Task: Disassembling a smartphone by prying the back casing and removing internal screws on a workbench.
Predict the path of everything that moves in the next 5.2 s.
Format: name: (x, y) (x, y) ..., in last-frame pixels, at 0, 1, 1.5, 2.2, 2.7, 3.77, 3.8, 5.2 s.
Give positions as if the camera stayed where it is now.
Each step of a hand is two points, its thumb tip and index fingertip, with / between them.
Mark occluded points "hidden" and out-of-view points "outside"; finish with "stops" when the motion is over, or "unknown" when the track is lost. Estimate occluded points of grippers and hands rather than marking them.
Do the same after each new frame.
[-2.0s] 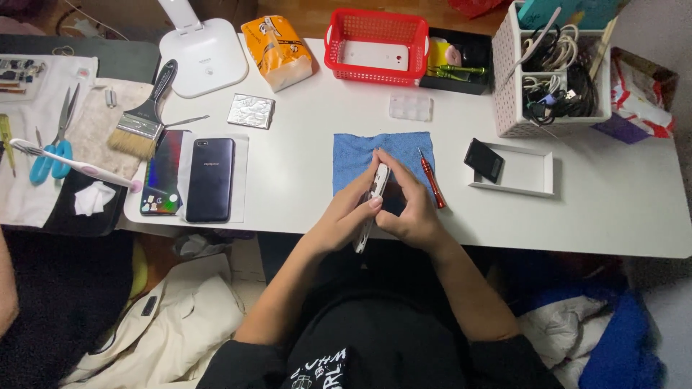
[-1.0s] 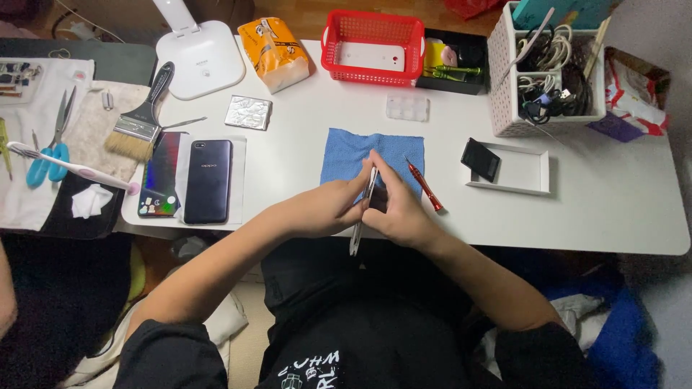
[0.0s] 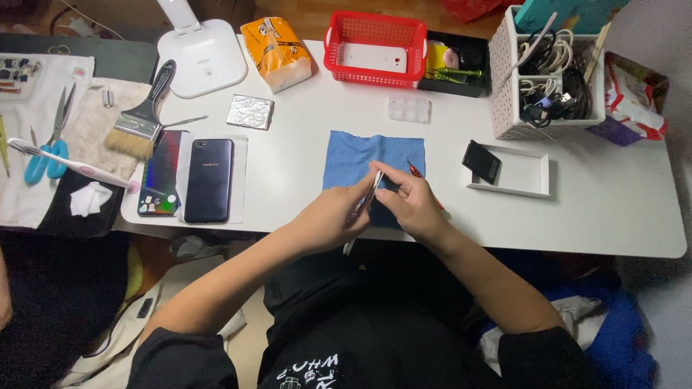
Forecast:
white smartphone: (364, 210) (372, 212) (380, 201) (379, 203) (374, 202) (381, 188) (381, 189) (384, 195)
left hand: (364, 211)/(378, 171) (373, 214)/(381, 178) (376, 222)/(382, 178) (372, 216)/(377, 168) (369, 214)/(370, 165) (366, 204)/(376, 175) (367, 204)/(377, 176) (385, 216)/(377, 219)
right hand: (379, 189)/(376, 160) (383, 183)/(371, 170) (390, 189)/(374, 176) (387, 179)/(378, 163) (379, 177)/(370, 163) (375, 197)/(399, 144) (376, 198)/(399, 145) (388, 185)/(383, 149)

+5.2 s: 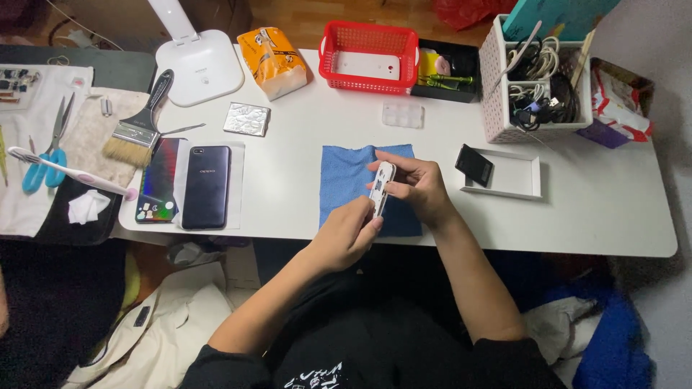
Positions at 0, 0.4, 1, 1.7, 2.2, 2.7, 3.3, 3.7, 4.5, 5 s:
white smartphone: (377, 199) (376, 200) (366, 199) (363, 198) (365, 200) (372, 193) (374, 193) (379, 195) (363, 194) (362, 193)
left hand: (379, 219)/(371, 222) (386, 223)/(372, 223) (387, 216)/(366, 230) (379, 210)/(360, 225) (377, 209)/(362, 225) (390, 220)/(370, 228) (393, 220)/(374, 229) (394, 222)/(379, 232) (375, 200)/(359, 218) (374, 198)/(361, 216)
right hand: (381, 189)/(376, 154) (380, 193)/(372, 154) (393, 184)/(388, 162) (366, 231)/(359, 184) (365, 239)/(360, 185) (372, 237)/(364, 189) (382, 243)/(366, 204) (387, 247)/(371, 212) (367, 223)/(358, 209) (359, 227)/(352, 198)

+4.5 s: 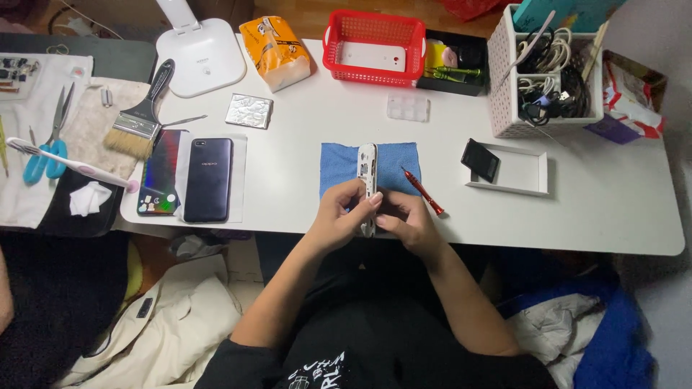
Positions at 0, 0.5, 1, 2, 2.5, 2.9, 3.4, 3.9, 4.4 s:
white smartphone: (368, 189) (367, 188) (364, 188) (357, 183) (358, 182) (358, 182) (355, 181) (355, 182) (359, 187)
left hand: (379, 196)/(363, 213) (378, 194)/(365, 212) (377, 193)/(362, 210) (370, 187)/(357, 206) (369, 186)/(358, 204) (366, 184)/(357, 203) (367, 181)/(357, 202) (363, 182)/(355, 200) (368, 189)/(359, 208)
right hand: (371, 219)/(362, 205) (364, 224)/(356, 194) (364, 224)/(356, 189) (354, 221)/(361, 189) (360, 223)/(362, 192) (356, 223)/(362, 189) (361, 228)/(362, 202) (364, 221)/(359, 202) (361, 214)/(363, 204)

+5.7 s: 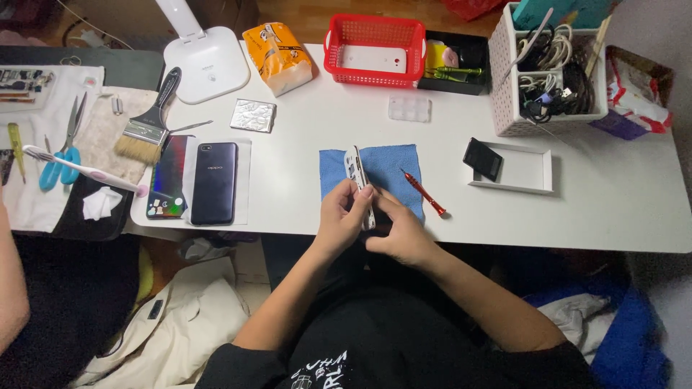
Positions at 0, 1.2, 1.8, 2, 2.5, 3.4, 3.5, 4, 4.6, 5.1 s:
white smartphone: (360, 188) (377, 184) (378, 193) (378, 194) (377, 198) (383, 203) (381, 203) (390, 220) (392, 222) (374, 204)
left hand: (374, 189)/(365, 208) (397, 211)/(376, 187) (387, 206)/(382, 199) (388, 209)/(381, 202) (393, 226)/(381, 213) (396, 221)/(380, 213) (394, 208)/(378, 210) (388, 204)/(381, 208) (394, 209)/(381, 212) (373, 175)/(369, 191)
right hand: (363, 243)/(358, 187) (394, 189)/(387, 162) (389, 195)/(383, 168) (386, 197)/(386, 164) (387, 197)/(392, 154) (395, 186)/(388, 160) (392, 184)/(387, 161) (388, 178)/(378, 172) (375, 184)/(370, 173) (371, 159)/(364, 149)

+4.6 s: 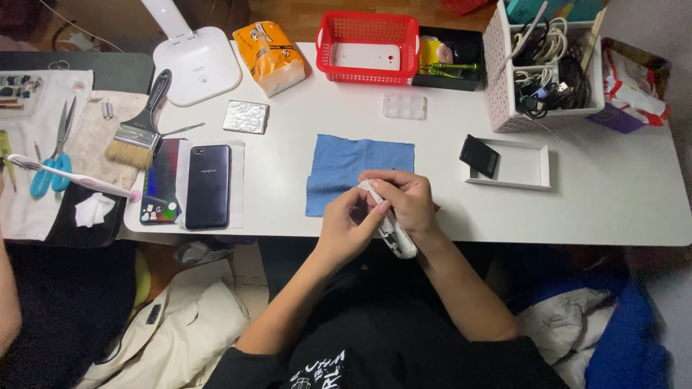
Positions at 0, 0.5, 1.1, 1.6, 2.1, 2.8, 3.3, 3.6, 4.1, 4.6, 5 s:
white smartphone: (388, 219) (370, 201) (373, 216) (375, 216) (380, 223) (378, 222) (381, 223) (379, 222) stops
left hand: (391, 206)/(378, 209) (368, 171)/(364, 188) (379, 196)/(372, 203) (382, 197)/(373, 205) (388, 204)/(377, 212) (384, 202)/(376, 208) (379, 196)/(378, 208) (388, 197)/(377, 208) (376, 194)/(371, 208) (374, 195)/(372, 209) (386, 221)/(371, 226)
right hand: (370, 180)/(365, 170) (366, 155)/(358, 145) (367, 185)/(363, 162) (367, 184)/(360, 168) (371, 174)/(364, 166) (370, 189)/(362, 169) (376, 209)/(362, 173) (378, 224)/(363, 169) (378, 256)/(376, 185) (374, 248)/(376, 186) (380, 249)/(382, 186)

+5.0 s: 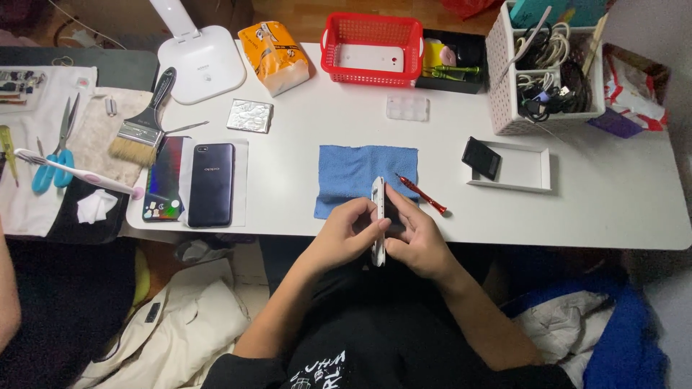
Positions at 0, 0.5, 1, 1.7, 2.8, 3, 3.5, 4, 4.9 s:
white smartphone: (378, 221) (381, 223) (384, 196) (360, 188) (346, 170) (373, 186) (388, 199) stops
red screwdriver: (422, 194) (422, 194) (422, 194) (422, 194) (439, 180) stops
thin metal pry tool: (187, 126) (187, 126) (187, 126) (187, 126) (187, 126) (187, 126) hidden hidden (213, 102)
left hand: (390, 221)/(375, 226) (389, 233)/(380, 231) (408, 254)/(387, 208) (385, 231)/(358, 198) (350, 184)/(332, 180) (373, 201)/(362, 194) (195, 122)/(193, 114) (207, 125)/(207, 123) (214, 102)/(214, 96)
right hand: (383, 249)/(386, 188) (386, 251)/(384, 189) (406, 212)/(399, 182) (375, 223)/(368, 208) (447, 188)/(447, 169) (408, 191)/(437, 155) (396, 200)/(402, 198) (398, 197)/(405, 194) (390, 198)/(398, 192)

